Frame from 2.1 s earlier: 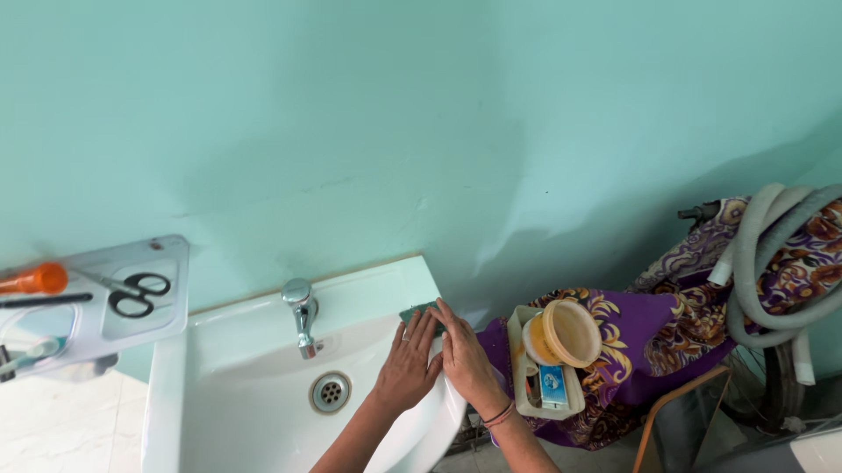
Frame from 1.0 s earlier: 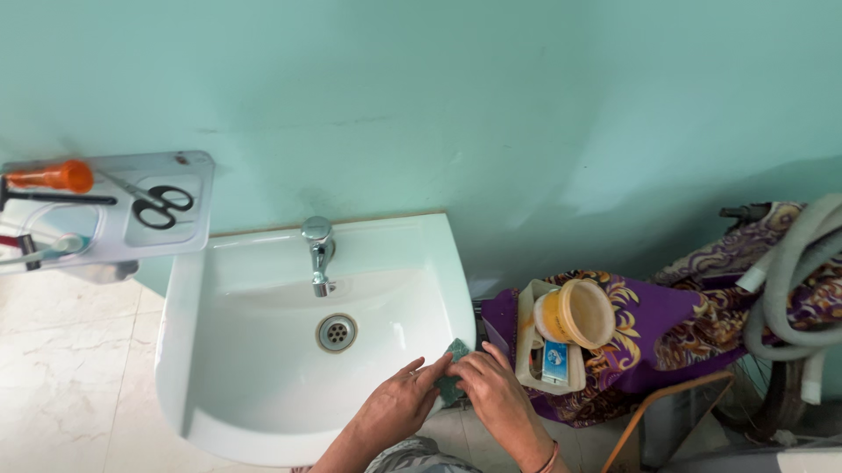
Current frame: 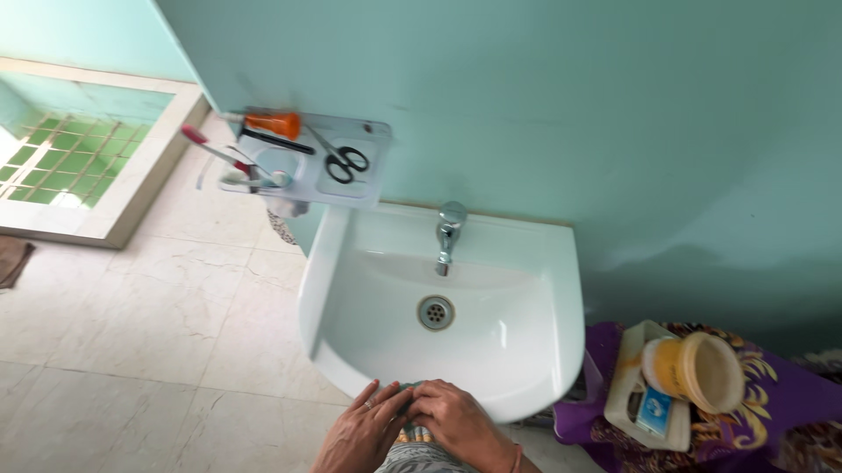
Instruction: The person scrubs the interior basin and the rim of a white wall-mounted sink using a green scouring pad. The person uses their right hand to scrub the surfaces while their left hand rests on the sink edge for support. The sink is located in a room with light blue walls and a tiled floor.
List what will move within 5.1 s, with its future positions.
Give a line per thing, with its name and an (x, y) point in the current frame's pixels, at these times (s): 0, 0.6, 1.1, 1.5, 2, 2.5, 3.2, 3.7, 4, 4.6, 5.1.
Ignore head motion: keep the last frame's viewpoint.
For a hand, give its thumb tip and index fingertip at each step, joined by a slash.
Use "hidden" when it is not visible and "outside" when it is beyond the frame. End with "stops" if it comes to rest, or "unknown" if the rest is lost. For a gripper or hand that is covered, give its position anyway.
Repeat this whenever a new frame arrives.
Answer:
green scouring pad: (409, 397) (334, 363) (320, 340) (317, 304) (328, 248) (355, 243) (392, 237) (409, 250) (422, 257) (461, 247) (491, 247)
left hand: (402, 419)/(404, 393) (349, 403)/(337, 355) (329, 383)/(317, 335) (318, 340)/(307, 300) (327, 276)/(318, 244) (340, 239)/(329, 214) (371, 252)/(386, 234) (399, 273)/(413, 247) (413, 286)/(421, 252) (454, 299)/(460, 256) (493, 296)/(492, 251)
right hand: (415, 422)/(412, 417) (342, 383)/(336, 375) (319, 357)/(315, 352) (317, 321)/(308, 310) (333, 276)/(318, 255) (344, 241)/(331, 223) (380, 280)/(383, 247) (414, 300)/(412, 264) (433, 302)/(426, 269) (476, 279)/(469, 250) (496, 267)/(499, 248)

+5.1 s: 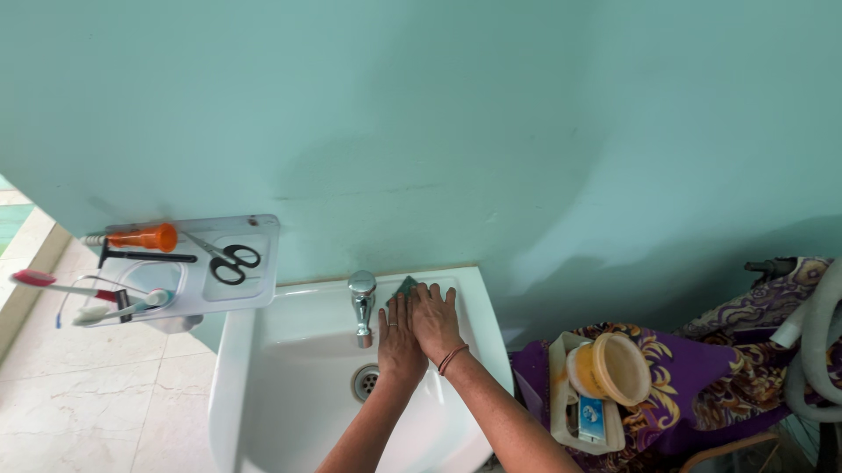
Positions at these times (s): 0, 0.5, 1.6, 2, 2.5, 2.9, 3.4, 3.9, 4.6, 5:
green scouring pad: (408, 292) (435, 285) (465, 292) (480, 328) (488, 380) (480, 413) (420, 465) outside outside outside
left hand: (422, 338)/(410, 296) (452, 332)/(441, 289) (473, 326)/(465, 293) (483, 370)/(479, 330) (484, 436)/(489, 387) outside/(476, 424) outside outside outside outside
right hand: (417, 310)/(416, 291) (444, 302)/(443, 283) (485, 300)/(471, 287) (500, 341)/(485, 323) (506, 400)/(496, 381) (489, 438)/(481, 423) outside outside outside outside

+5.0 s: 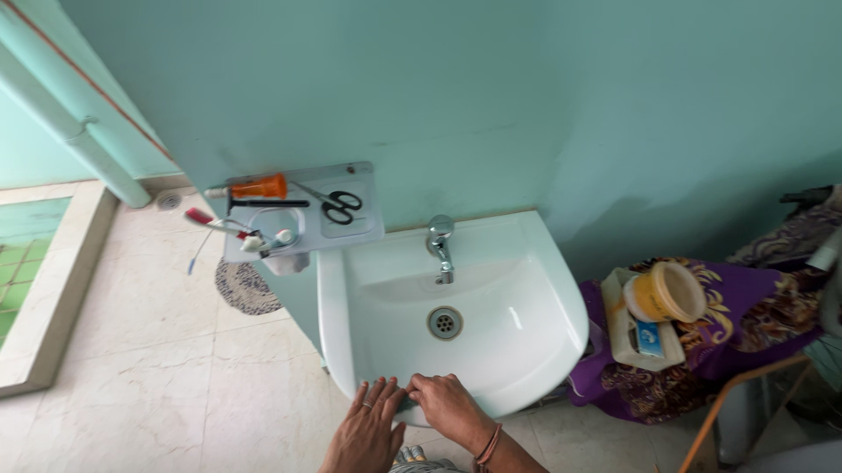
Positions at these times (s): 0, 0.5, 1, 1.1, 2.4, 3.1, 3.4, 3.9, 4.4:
green scouring pad: (405, 398) (505, 376) hidden hidden hidden (494, 369) (433, 374) (410, 310) (413, 304)
left hand: (403, 425)/(397, 388) (442, 407)/(438, 369) (418, 363)/(407, 329) (420, 362)/(407, 328) (425, 360)/(407, 329) (425, 362)/(409, 332) (424, 361)/(408, 332) (427, 362)/(409, 335) (426, 368)/(411, 344)
right hand: (409, 394)/(414, 395) (521, 360)/(522, 367) (422, 393)/(420, 391) (404, 383)/(399, 380) (438, 388)/(422, 391) (514, 371)/(500, 380) (452, 391)/(430, 390) (438, 339)/(405, 318) (431, 326)/(406, 301)

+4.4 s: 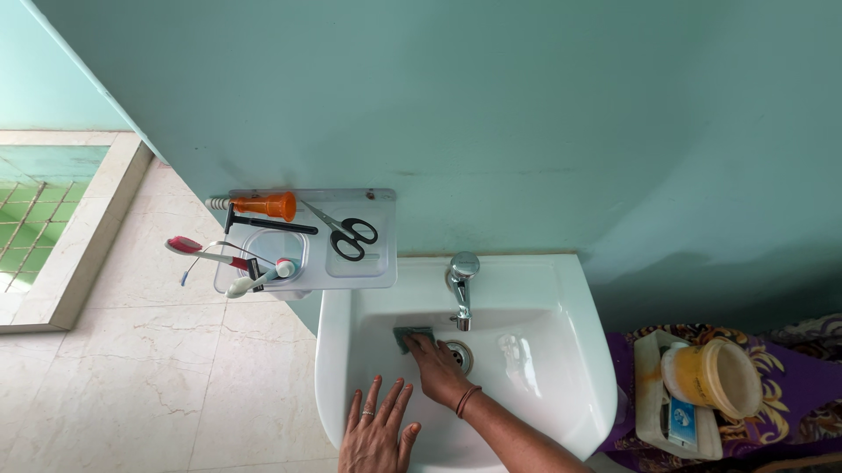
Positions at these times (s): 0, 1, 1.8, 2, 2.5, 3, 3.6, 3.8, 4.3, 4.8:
green scouring pad: (413, 339) hidden (375, 335) (369, 345) (372, 358) (375, 371) (382, 361) (385, 358) (390, 351) (364, 383)
right hand: (429, 368)/(406, 335) (431, 437)/(399, 409) (378, 372)/(365, 338) (377, 380)/(361, 351) (409, 436)/(395, 426) (386, 387)/(380, 379) (412, 428)/(391, 410) (408, 440)/(395, 424) (391, 369)/(387, 345) (381, 395)/(371, 392)

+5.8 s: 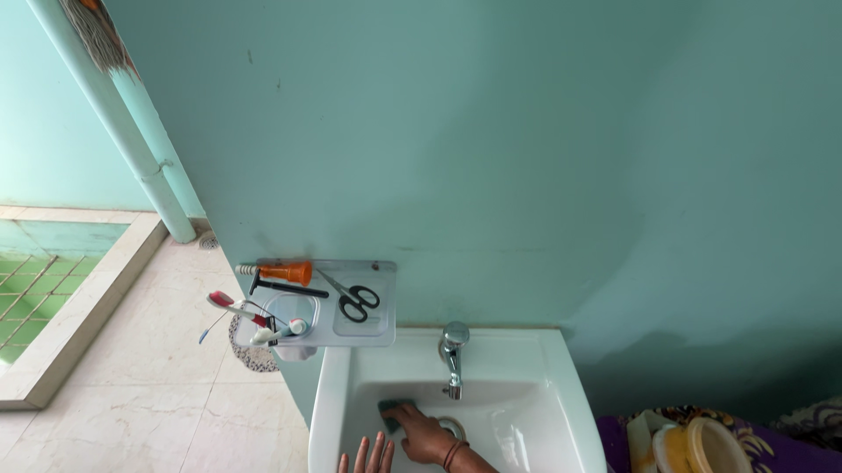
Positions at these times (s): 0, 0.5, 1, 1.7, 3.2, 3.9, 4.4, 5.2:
green scouring pad: (395, 414) (389, 414) (382, 415) (397, 471) outside (378, 424) (385, 409) (411, 367)
left hand: (398, 449)/(395, 426) (399, 443)/(397, 422) (399, 446)/(397, 429) (400, 467)/(391, 436) outside/(388, 444) (397, 455)/(397, 431) (398, 447)/(398, 427) (398, 458)/(394, 431)
right hand: (407, 444)/(387, 415) (400, 454)/(383, 421) (379, 455)/(369, 416) outside/(389, 471) outside (384, 462)/(373, 433) (383, 442)/(376, 406) (420, 407)/(415, 370)

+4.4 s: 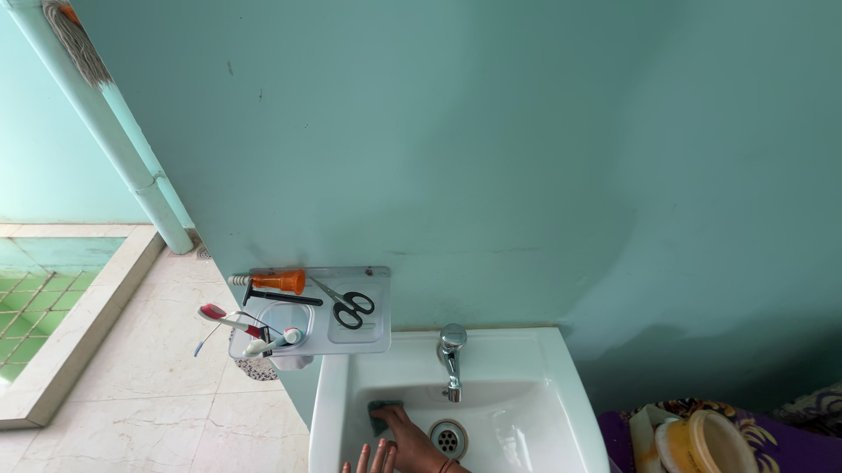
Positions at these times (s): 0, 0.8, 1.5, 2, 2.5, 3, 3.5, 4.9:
green scouring pad: (383, 415) (407, 371) (397, 367) (369, 362) (418, 356) (378, 410) (413, 420) (428, 417)
left hand: (398, 453)/(397, 432) (398, 465)/(393, 437) outside/(388, 443) outside/(386, 446) outside/(387, 446) outside/(385, 444) stops
right hand: (382, 449)/(373, 413) (417, 412)/(411, 375) (418, 400)/(397, 368) (387, 405)/(364, 369) (417, 400)/(412, 359) (387, 428)/(380, 404) (432, 440)/(426, 406) (447, 442)/(425, 414)

